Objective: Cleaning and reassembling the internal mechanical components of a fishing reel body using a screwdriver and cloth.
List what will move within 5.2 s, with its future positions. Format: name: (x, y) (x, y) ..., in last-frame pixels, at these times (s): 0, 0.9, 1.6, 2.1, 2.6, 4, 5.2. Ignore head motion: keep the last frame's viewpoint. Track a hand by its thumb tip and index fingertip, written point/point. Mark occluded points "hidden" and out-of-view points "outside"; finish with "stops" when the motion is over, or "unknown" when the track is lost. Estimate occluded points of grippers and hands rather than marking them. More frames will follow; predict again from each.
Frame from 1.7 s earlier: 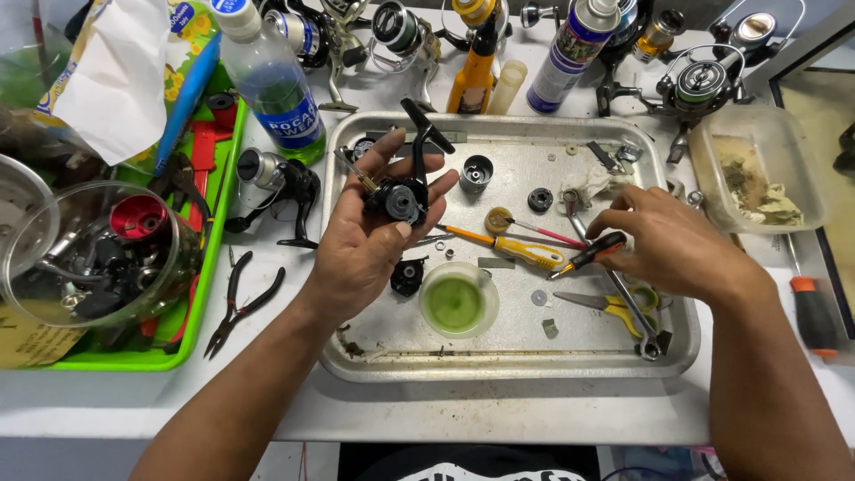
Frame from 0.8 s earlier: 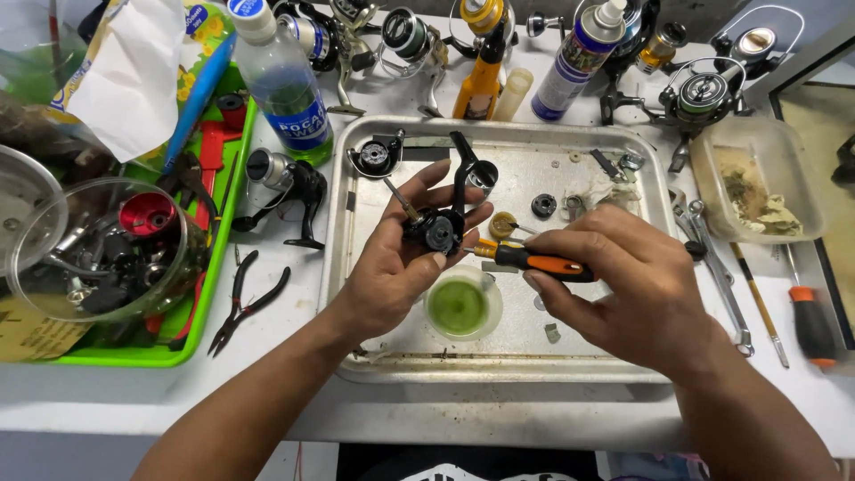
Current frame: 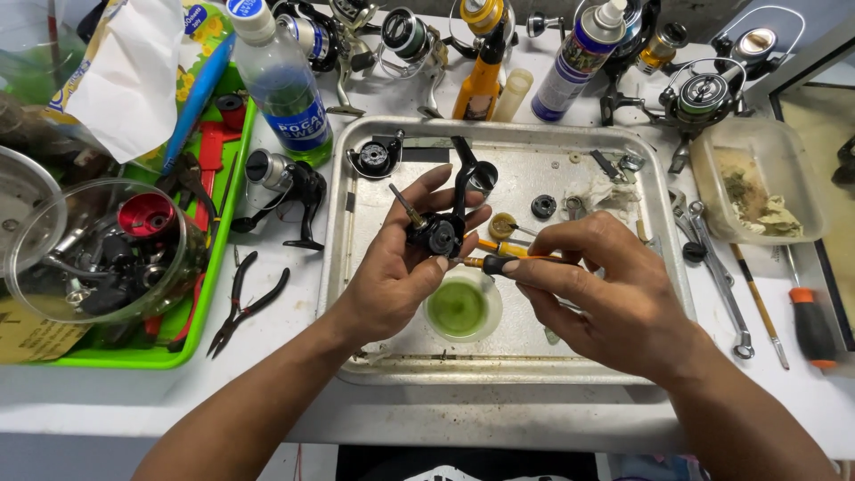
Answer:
small black and orange screwdriver: (508, 266) (512, 266) (516, 273) (521, 265) stops
left hand: (451, 252)/(447, 174) (449, 255)/(447, 175) (450, 263)/(453, 179) (449, 264)/(454, 180) (456, 261)/(454, 181) (452, 273)/(453, 186) (454, 250)/(437, 174)
right hand: (522, 278)/(515, 269) (514, 278)/(511, 254) (524, 296)/(535, 259) (530, 281)/(557, 246) (532, 278)/(576, 267) (549, 273)/(549, 243) (528, 286)/(577, 271)

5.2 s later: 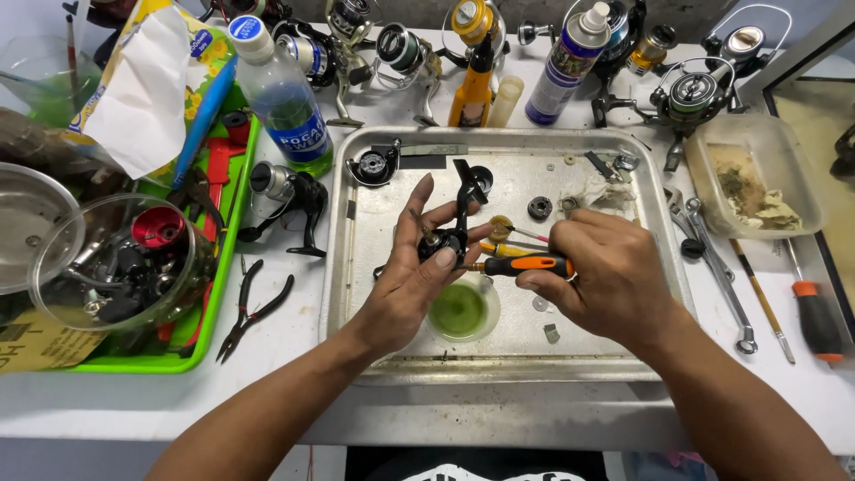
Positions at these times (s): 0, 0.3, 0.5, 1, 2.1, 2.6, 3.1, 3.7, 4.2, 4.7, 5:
black fishing reel body: (444, 243) (438, 240) (437, 240) (432, 237) (432, 236) (430, 235) (429, 233) (434, 236) stops
left hand: (447, 251)/(430, 179) (444, 249)/(428, 177) (442, 248)/(426, 176) (437, 243)/(420, 175) (438, 241)/(420, 174) (439, 238)/(418, 171) (437, 236)/(416, 167) (437, 237)/(423, 170) (438, 237)/(430, 179) stops
right hand: (520, 283)/(570, 269) (519, 282)/(549, 260) (523, 282)/(549, 269) (522, 275)/(539, 242) (522, 277)/(534, 235) (522, 275)/(531, 249) (515, 283)/(527, 244) (520, 277)/(535, 256) (511, 286)/(532, 265) (504, 283)/(553, 279) (522, 285)/(530, 245)

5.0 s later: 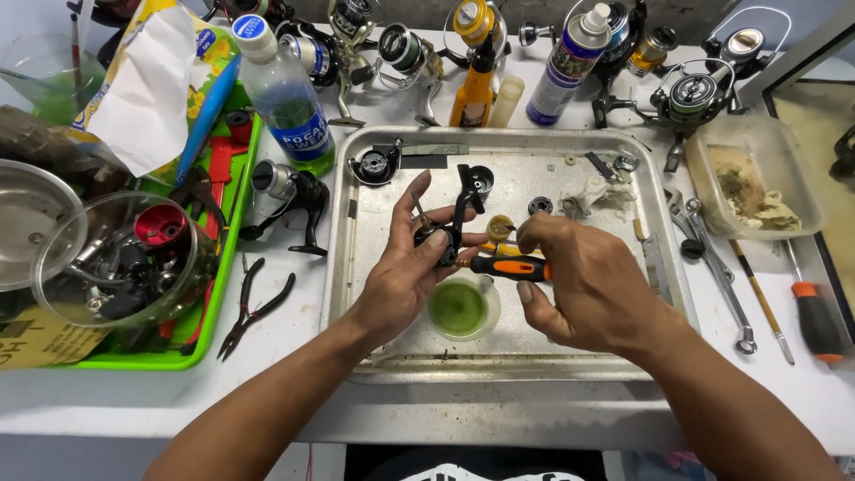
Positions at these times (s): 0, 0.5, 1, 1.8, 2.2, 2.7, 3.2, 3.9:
black fishing reel body: (438, 239) (440, 240) (439, 239) (440, 236) (433, 235) (436, 234) (441, 240) (456, 254)
small black and orange screwdriver: (504, 267) (503, 267) (503, 267) (498, 272) (486, 275) (505, 269) (529, 199) (504, 268)
left hand: (440, 235)/(430, 178) (443, 237)/(431, 178) (444, 238)/(430, 179) (446, 240)/(431, 178) (439, 238)/(424, 181) (442, 235)/(434, 178) (416, 219)/(433, 178) (431, 233)/(445, 186)
right hand: (523, 283)/(530, 243) (517, 277)/(531, 251) (507, 274)/(551, 273) (486, 286)/(497, 254) (480, 281)/(481, 259) (494, 277)/(495, 251) (543, 208)/(528, 195) (456, 277)/(459, 230)

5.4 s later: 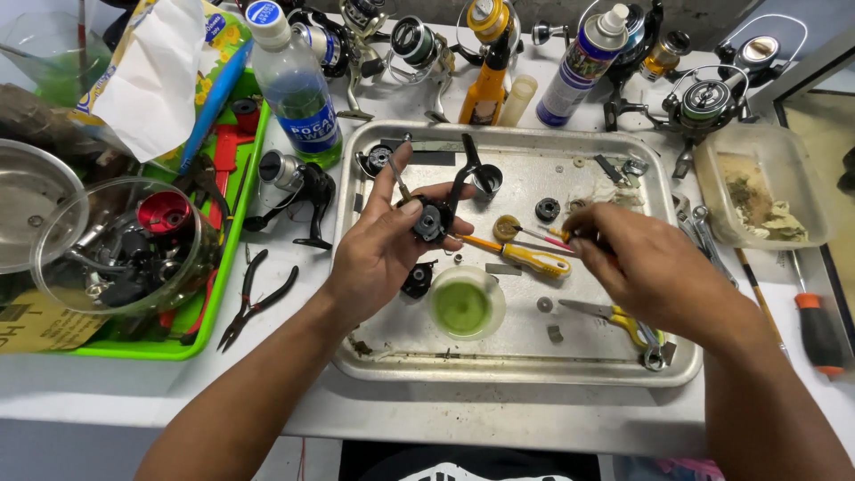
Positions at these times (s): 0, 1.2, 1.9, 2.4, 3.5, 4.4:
black fishing reel body: (432, 219) (443, 246) (459, 260) (478, 281) (474, 293) (471, 291)
small black and orange screwdriver: (583, 235) (594, 219) (568, 303) (560, 305) hidden hidden
left hand: (413, 203)/(409, 145) (407, 204)/(442, 165) (447, 248)/(466, 195) (490, 304)/(487, 265) (465, 307)/(498, 260) (463, 313)/(493, 256)
right hand: (576, 250)/(569, 235) (588, 238)/(592, 214) (556, 317)/(546, 299) (559, 299)/(560, 280) (494, 301)/(483, 302) (493, 304)/(484, 299)

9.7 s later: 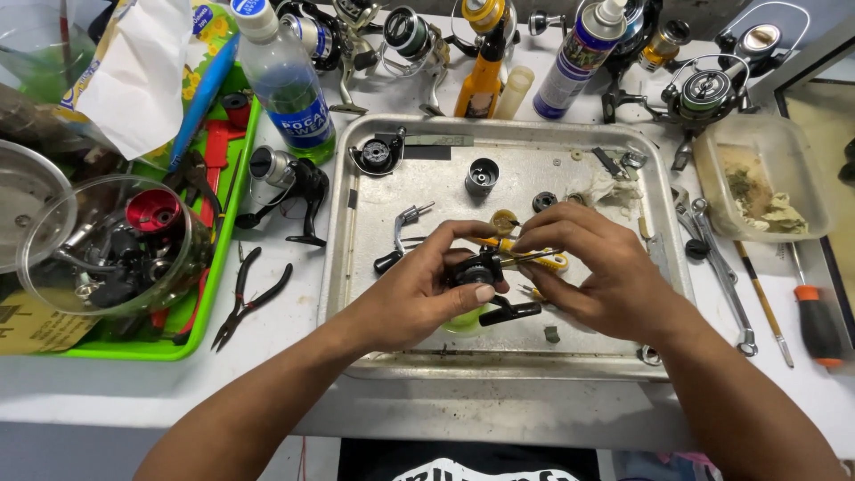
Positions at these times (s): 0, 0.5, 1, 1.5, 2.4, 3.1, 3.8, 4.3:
left hand: (490, 293)/(498, 236) (478, 273)/(489, 241) (478, 273)/(491, 240) (475, 275)/(491, 246) (479, 297)/(490, 247) (485, 276)/(494, 245) (483, 280)/(495, 248) (482, 283)/(493, 247)
right hand: (521, 272)/(516, 248) (514, 265)/(508, 258) (515, 265)/(508, 269) stops

